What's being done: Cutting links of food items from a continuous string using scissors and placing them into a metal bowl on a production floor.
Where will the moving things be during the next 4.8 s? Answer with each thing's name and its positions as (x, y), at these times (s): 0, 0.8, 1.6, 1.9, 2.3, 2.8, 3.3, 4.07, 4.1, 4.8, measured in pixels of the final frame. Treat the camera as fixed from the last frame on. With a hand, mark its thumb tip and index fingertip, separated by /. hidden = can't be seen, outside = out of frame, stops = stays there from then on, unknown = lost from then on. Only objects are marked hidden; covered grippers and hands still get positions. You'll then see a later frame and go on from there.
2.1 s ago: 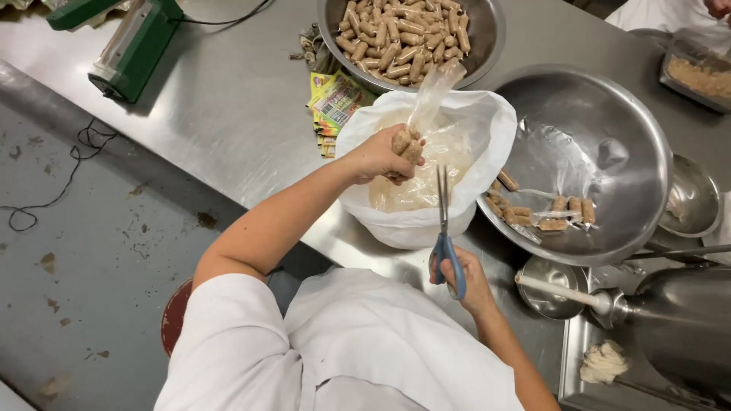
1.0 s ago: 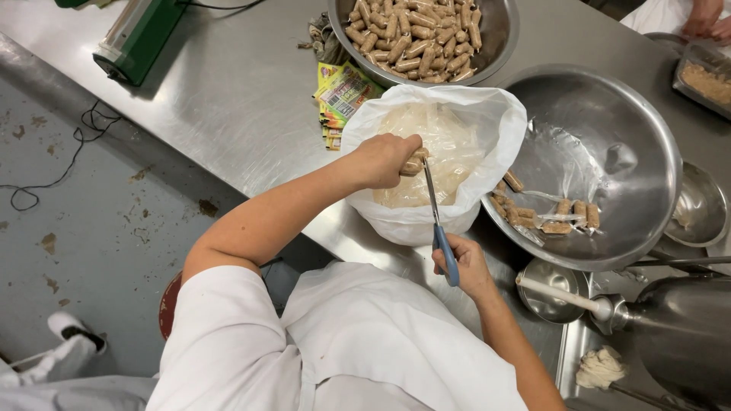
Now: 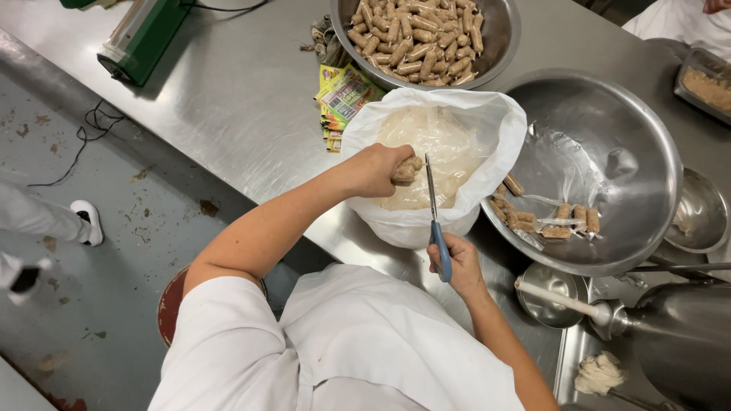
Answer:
blue-handled scissors: (435, 221) (427, 229) (500, 271) (520, 278) (561, 308) (559, 350) (565, 324) (565, 332) (562, 328) (552, 317)
bunch of sausage links in clear casing: (578, 218) (578, 218) (578, 218) (578, 218) (578, 218) hidden hidden (580, 152) (579, 147) (579, 160)
left hand: (384, 188)/(407, 165) (387, 191)/(408, 169) (406, 161)/(415, 152) (406, 150)/(413, 140) (546, 158)/(583, 166) (560, 212)/(579, 220) (559, 222)/(562, 222) (571, 167)/(577, 148) (578, 160)/(581, 139) (570, 176)/(575, 166)
right hand: (426, 241)/(431, 260) (417, 249)/(426, 265) (486, 289)/(480, 308) (500, 296)/(497, 309) (544, 323)/(529, 332) (532, 360)/(524, 363) (546, 337)/(540, 343) (544, 341)/(532, 354) (544, 340)/(532, 353) (534, 332)/(527, 343)

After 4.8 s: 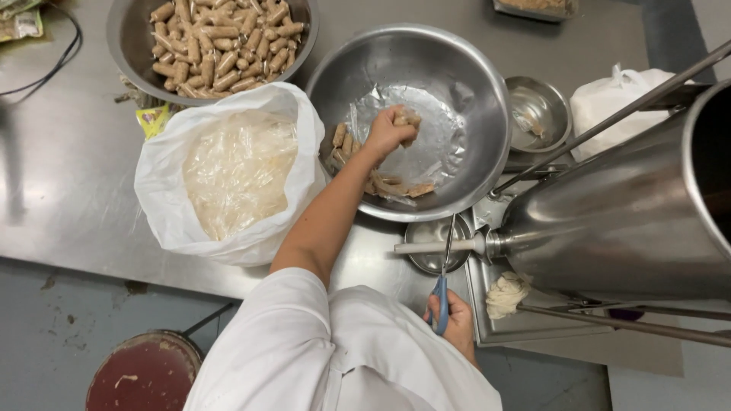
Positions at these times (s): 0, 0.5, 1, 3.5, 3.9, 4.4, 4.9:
blue-handled scissors: (442, 275) (470, 189) (455, 163) hidden hidden (292, 256) (266, 272)
bunch of sausage links in clear casing: (405, 121) (409, 159) (385, 172) (418, 171) (301, 209) (163, 165) (208, 157)
left hand: (413, 136)/(413, 125) (422, 153)/(423, 149) (398, 166)/(403, 155) (440, 173)/(444, 156) (346, 201)/(347, 174) (208, 150)/(226, 124) (226, 131)/(240, 118)
right hand: (430, 297)/(429, 309) (429, 212)/(448, 215) (415, 187)/(434, 187) unknown

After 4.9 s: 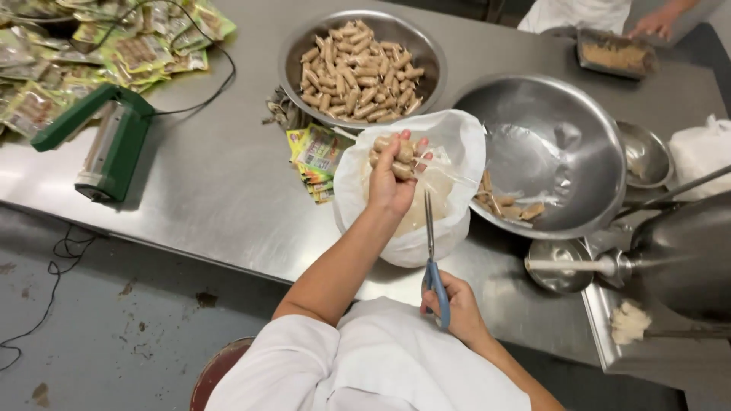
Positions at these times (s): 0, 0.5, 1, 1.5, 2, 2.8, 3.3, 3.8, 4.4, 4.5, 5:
blue-handled scissors: (432, 261) (422, 239) (414, 225) (404, 216) (407, 219) (409, 225) (412, 227) (415, 223) (435, 243) (433, 240) (431, 232)
bunch of sausage links in clear casing: (396, 159) (385, 164) (368, 159) (366, 167) (364, 165) (370, 176) (369, 180) (377, 185) (384, 176) (386, 179) (393, 185)
left hand: (396, 141)/(399, 133) (380, 147)/(382, 145) (363, 143)/(362, 141) (357, 153)/(361, 152) (351, 153)/(362, 151) (354, 163)/(369, 157) (372, 164)/(364, 158) (381, 173)/(369, 168) (403, 190)/(389, 161) (400, 195)/(392, 166) (397, 202)/(392, 178)
right hand: (420, 289)/(424, 298) (414, 260)/(419, 276) (408, 249)/(417, 261) (400, 239)/(407, 252) (404, 245)/(412, 258) (403, 247)/(413, 261) (405, 252)/(420, 257) (411, 242)/(418, 257) (429, 271)/(448, 267) (429, 268)/(451, 263) (427, 260)/(452, 260)

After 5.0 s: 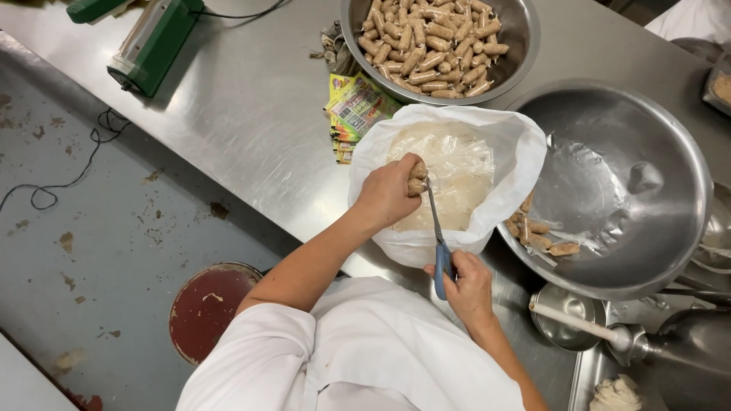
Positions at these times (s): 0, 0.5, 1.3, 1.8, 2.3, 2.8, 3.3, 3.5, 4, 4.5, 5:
blue-handled scissors: (440, 240) (435, 242) (437, 242) (441, 244) (442, 246) (455, 249) (485, 215) (470, 230) (548, 305) (599, 368) (597, 348)
bunch of sausage links in clear casing: (417, 178) (415, 184) (414, 183) (412, 186) (416, 195) (419, 197) (408, 196) (398, 168) hidden hidden hidden
left hand: (414, 198)/(420, 169) (410, 201)/(419, 169) (411, 202)/(418, 171) (411, 207)/(420, 175) (408, 209)/(428, 180) (414, 209)/(431, 183) (420, 186)/(421, 181) (409, 162)/(417, 159) (554, 142)/(559, 130) (522, 230)/(524, 225) (539, 219)/(535, 209)
right hand: (424, 267)/(450, 276) (419, 270)/(437, 279) (425, 271)/(439, 282) (427, 271)/(445, 283) (428, 276)/(444, 281) (448, 269)/(452, 278) (459, 233)/(453, 255) (460, 253)/(454, 274) (526, 314)/(510, 329) (578, 371)/(558, 384) (577, 351)/(557, 366)

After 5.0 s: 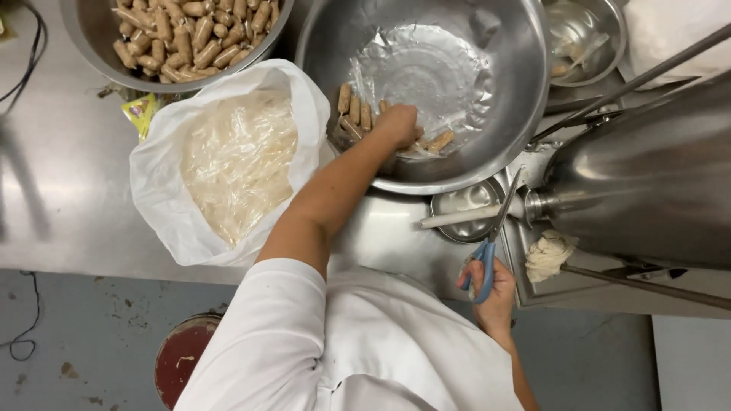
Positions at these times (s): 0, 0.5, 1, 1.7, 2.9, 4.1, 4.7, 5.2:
blue-handled scissors: (490, 241) (485, 237) (476, 230) (476, 221) (471, 219) (229, 233) (228, 235) (237, 225)
bunch of sausage links in clear casing: hidden hidden hidden (426, 97) (444, 99) (117, 162) (132, 163) (133, 178)
left hand: (419, 129)/(411, 119) (420, 136)/(419, 123) (417, 142)/(408, 129) (439, 112)/(440, 99) (451, 101)/(472, 81) (132, 140)/(121, 121) (137, 143)/(139, 127) (142, 150)/(142, 144)
right hand: (472, 255)/(465, 276) (469, 250)/(462, 269) (462, 247)/(457, 265) (462, 245)/(459, 259) (453, 241)/(442, 259) (229, 254)/(244, 280) (224, 258)/(242, 277) (235, 245)/(250, 268)

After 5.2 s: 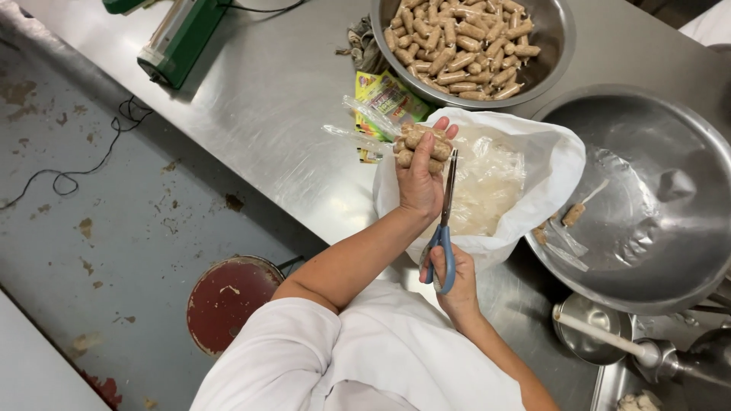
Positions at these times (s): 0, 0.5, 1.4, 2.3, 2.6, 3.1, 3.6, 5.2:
blue-handled scissors: (443, 226) (442, 238) (447, 234) (470, 242) (472, 242) (470, 241) (471, 253) (561, 301)
bunch of sausage links in clear casing: (420, 150) (421, 155) (421, 173) (448, 173) (443, 173) (444, 186) (442, 183) (490, 51)
left hand: (430, 132)/(427, 127) (413, 135)/(441, 127) (427, 160)/(437, 150) (444, 193)/(456, 160) (438, 190)/(451, 160) (438, 196)/(450, 174) (437, 200)/(457, 171) (595, 118)/(613, 66)
right hand: (434, 240)/(425, 265) (424, 263)/(440, 273) (433, 252)/(433, 270) (453, 271)/(471, 280) (458, 269)/(477, 280) (459, 266)/(477, 280) (456, 283)/(477, 289) (543, 321)/(532, 331)

